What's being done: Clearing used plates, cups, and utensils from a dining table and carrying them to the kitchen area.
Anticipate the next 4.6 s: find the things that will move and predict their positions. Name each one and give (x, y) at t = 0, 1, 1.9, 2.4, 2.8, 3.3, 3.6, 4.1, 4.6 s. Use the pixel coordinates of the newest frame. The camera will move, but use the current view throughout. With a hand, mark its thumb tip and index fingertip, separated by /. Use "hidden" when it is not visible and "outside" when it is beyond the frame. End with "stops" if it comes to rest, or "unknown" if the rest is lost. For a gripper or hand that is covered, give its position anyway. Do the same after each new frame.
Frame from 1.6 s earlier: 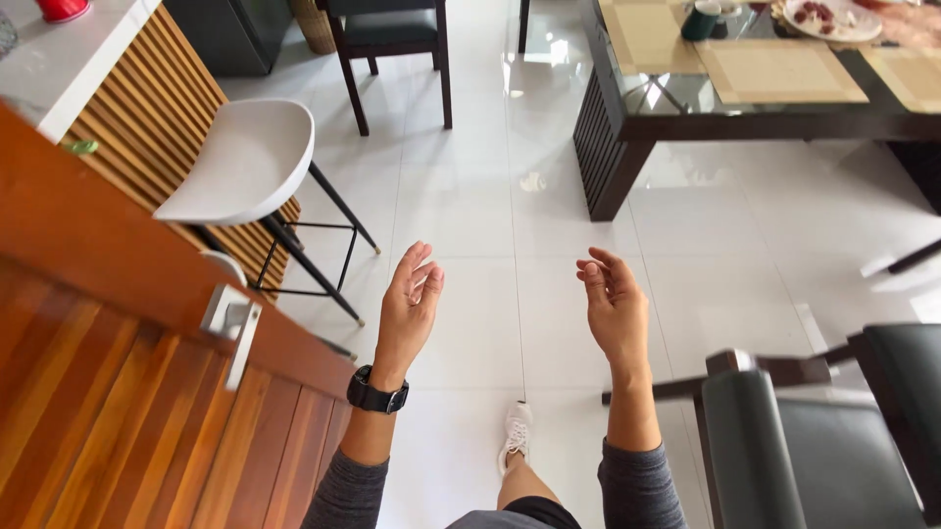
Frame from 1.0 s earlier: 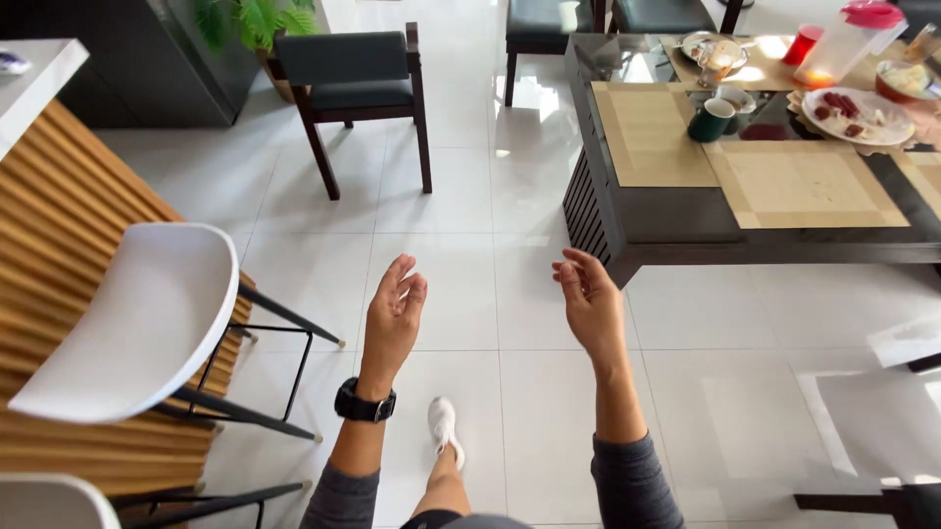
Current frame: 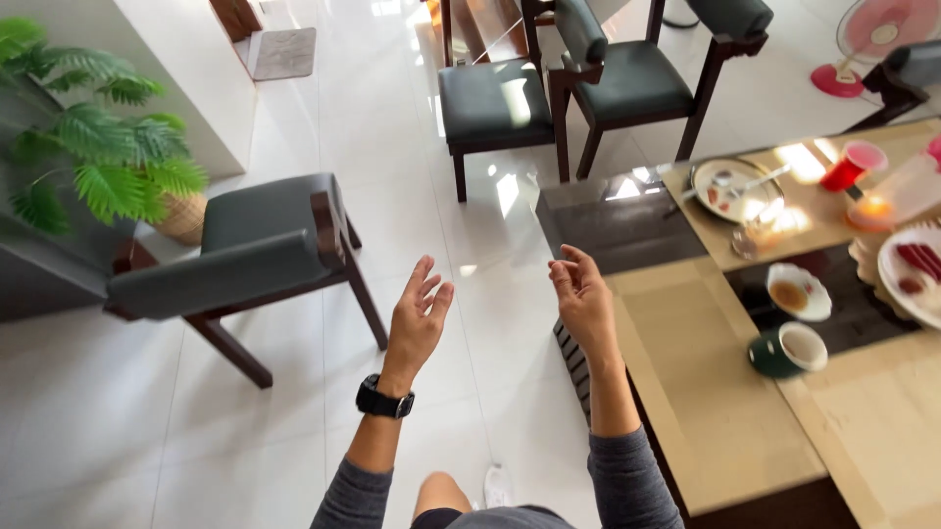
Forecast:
cream plate with dark rim: (735, 190) (735, 190) (735, 190) (735, 190) (735, 190) (735, 190) (735, 190) (735, 190) (741, 212)
metal fork: (756, 182) (756, 182) (756, 182) (756, 182) (770, 221) (743, 256) (759, 223) (731, 238) (721, 238)
metal spoon: (706, 185) (706, 185) (706, 185) (706, 185) (735, 200) (719, 212) (732, 202) (749, 211) (736, 218)
left hand: (450, 288)/(427, 256) (537, 3)/outside (744, 22)/(769, 30) (792, 140)/(821, 148) (771, 208)/(796, 227) (769, 244)/(766, 250) (754, 203)/(751, 212) (726, 217)/(728, 226) (766, 242)/(751, 239)
right hand: (557, 265)/(563, 247) (613, 15)/(640, 17) (748, 92)/(773, 129) (711, 236)/(721, 249) (704, 232)/(706, 242) (672, 232)/(676, 234) (703, 212)/(702, 215) (726, 221)/(726, 222) (689, 254)/(676, 259)

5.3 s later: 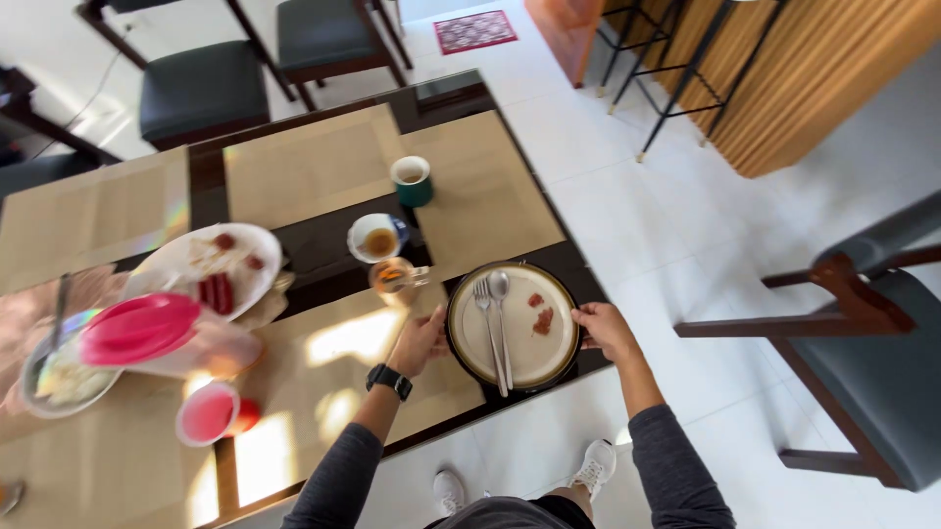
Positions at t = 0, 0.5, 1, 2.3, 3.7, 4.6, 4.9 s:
cream plate with dark rim: (513, 326) (728, 253) (806, 157) outside outside outside outside
metal fork: (491, 334) (670, 262) (741, 178) outside outside outside outside
metal spoon: (503, 326) (734, 247) (823, 144) outside outside outside outside
left hand: (440, 306)/(452, 326) (620, 212)/(623, 240) (696, 115)/(694, 151) outside outside outside outside
right hand: (574, 311)/(571, 317) (779, 254)/(763, 262) (848, 180)/(826, 188) outside outside outside outside

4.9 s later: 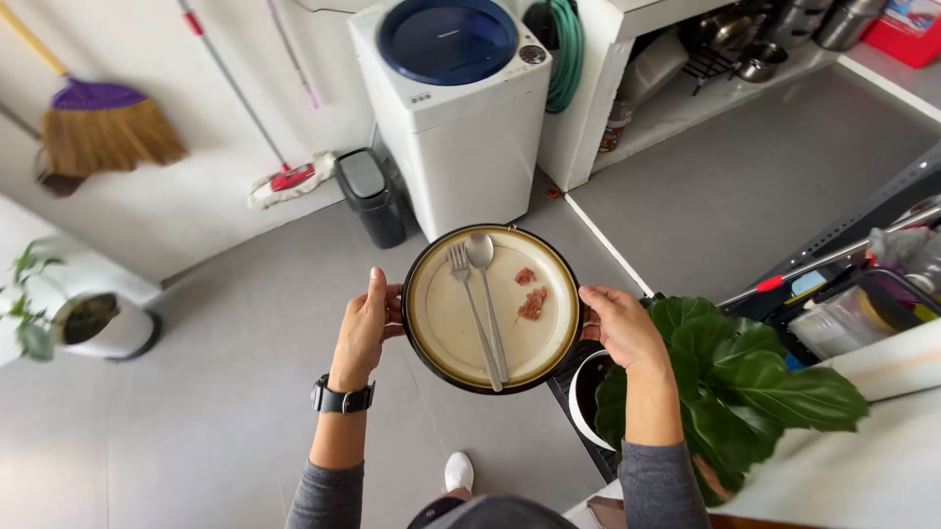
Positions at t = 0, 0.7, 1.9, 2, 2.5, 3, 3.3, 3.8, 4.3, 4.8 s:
cream plate with dark rim: (490, 309) (602, 78) outside outside outside outside outside outside outside outside
metal fork: (473, 313) (590, 79) outside outside outside outside outside outside outside outside
metal spoon: (490, 303) (602, 75) outside outside outside outside outside outside outside outside
left hand: (374, 270)/(409, 290) (534, 42)/(546, 78) outside outside outside outside outside outside outside outside
right hand: (586, 282)/(574, 288) (668, 105)/(656, 113) outside outside outside outside outside outside outside outside

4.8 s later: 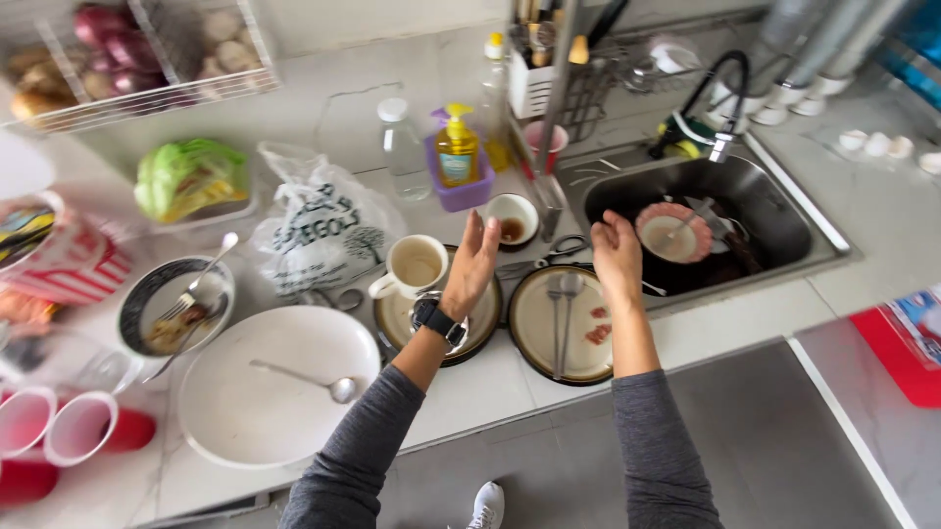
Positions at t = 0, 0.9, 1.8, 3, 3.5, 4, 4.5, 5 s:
left hand: (494, 223)/(473, 209) outside unknown
right hand: (595, 225)/(601, 215) outside outside unknown

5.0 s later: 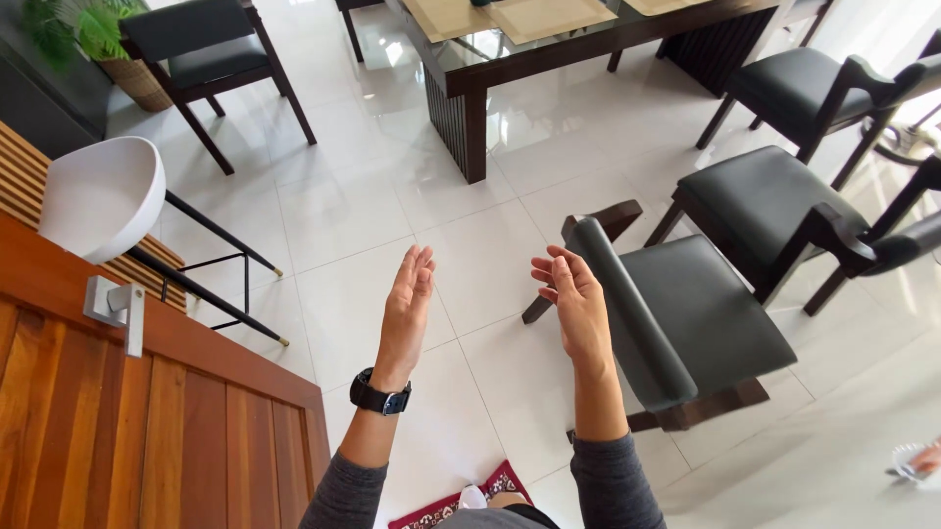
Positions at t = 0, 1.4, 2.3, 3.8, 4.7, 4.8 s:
left hand: (425, 271)/(412, 246) outside/(349, 3) outside outside outside outside
right hand: (560, 259)/(545, 249) outside/(432, 2) outside outside outside outside

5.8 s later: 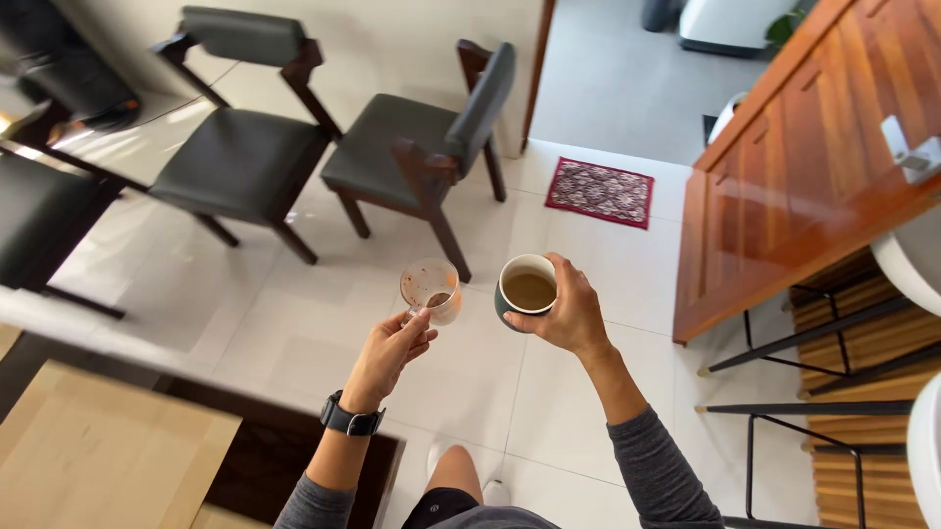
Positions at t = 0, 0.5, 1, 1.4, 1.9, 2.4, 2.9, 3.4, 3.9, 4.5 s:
clear glass mug with orange print: (431, 291) (545, 122) (654, 11) outside outside outside outside outside outside outside
dark green mug: (526, 291) (619, 127) (723, 11) outside outside outside outside outside outside outside
left hand: (422, 311)/(432, 325) (532, 139)/(527, 161) (641, 23)/(637, 45) outside outside outside outside outside outside outside
right hand: (506, 317)/(541, 259) (596, 146)/(639, 110) (697, 33)/(734, 8) outside outside outside outside outside outside outside

